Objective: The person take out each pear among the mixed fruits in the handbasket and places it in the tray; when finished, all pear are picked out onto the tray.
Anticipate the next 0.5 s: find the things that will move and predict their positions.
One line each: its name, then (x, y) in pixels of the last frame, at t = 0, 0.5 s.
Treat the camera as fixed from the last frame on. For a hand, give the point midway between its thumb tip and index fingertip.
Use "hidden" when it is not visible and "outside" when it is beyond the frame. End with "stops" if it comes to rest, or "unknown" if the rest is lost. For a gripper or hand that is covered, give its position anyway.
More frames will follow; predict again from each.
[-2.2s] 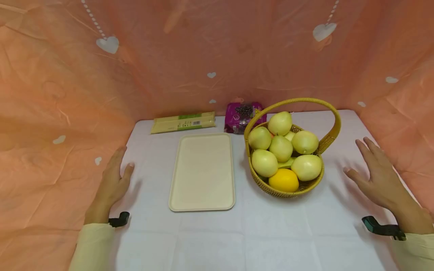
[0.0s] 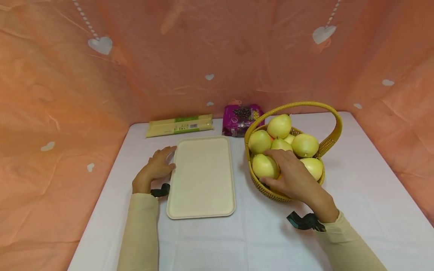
pale yellow-green pear: (264, 167) (267, 151)
right hand: (261, 166) (264, 152)

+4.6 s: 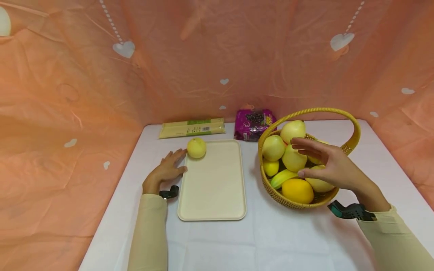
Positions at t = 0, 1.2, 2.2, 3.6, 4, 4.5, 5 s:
pale yellow-green pear: (273, 148) (273, 149) (266, 151) (218, 143) (216, 146) stops
right hand: (293, 158) (268, 146) (264, 151) (215, 140) (213, 143) (211, 146) (217, 150)

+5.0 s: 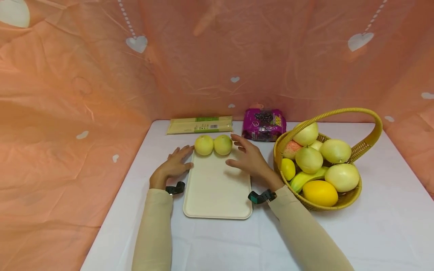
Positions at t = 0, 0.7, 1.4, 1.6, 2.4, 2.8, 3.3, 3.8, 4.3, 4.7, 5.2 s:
pale yellow-green pear: (309, 160) (309, 160) (309, 160) (309, 160) (308, 163) (308, 165) (317, 165) (290, 164) (246, 158) (220, 156) (208, 158)
right hand: (225, 149) (279, 177) (316, 163) (312, 159) (300, 161) (300, 163) (314, 165) (289, 163) (243, 158) (217, 154) (206, 156)

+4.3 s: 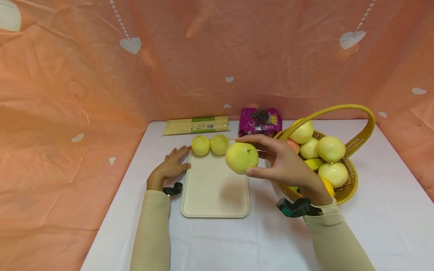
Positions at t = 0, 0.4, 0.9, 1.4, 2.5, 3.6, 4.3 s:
pale yellow-green pear: (241, 157) (216, 155) (205, 158) (201, 163) stops
right hand: (239, 157) (213, 154) (202, 156) (197, 162) (220, 173) (324, 180) (320, 181)

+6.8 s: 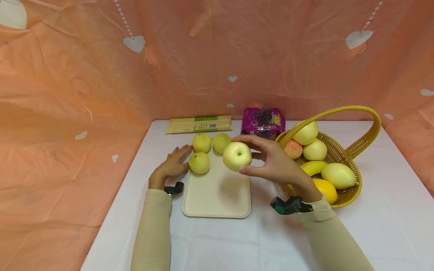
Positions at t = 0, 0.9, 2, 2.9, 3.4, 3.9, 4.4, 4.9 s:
pale yellow pear: (237, 157) (222, 160) stops
right hand: (233, 155) (218, 159) (220, 159) (252, 175) (310, 177) (327, 171) (326, 176) (330, 176)

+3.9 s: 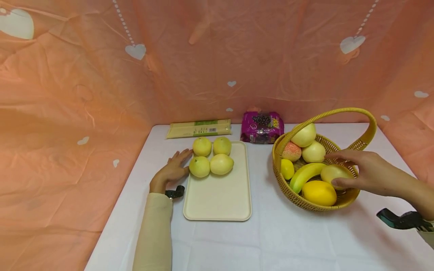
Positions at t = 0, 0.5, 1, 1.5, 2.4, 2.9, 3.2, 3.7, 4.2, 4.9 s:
pale yellow pear: (336, 176) (333, 175) (334, 173) (335, 169) (268, 176) (229, 181) (212, 185) (203, 187) (200, 184) (198, 182)
right hand: (326, 172) (325, 177) (329, 177) (329, 169) (264, 178) (224, 182) (208, 185) (199, 187) (194, 184) (240, 184)

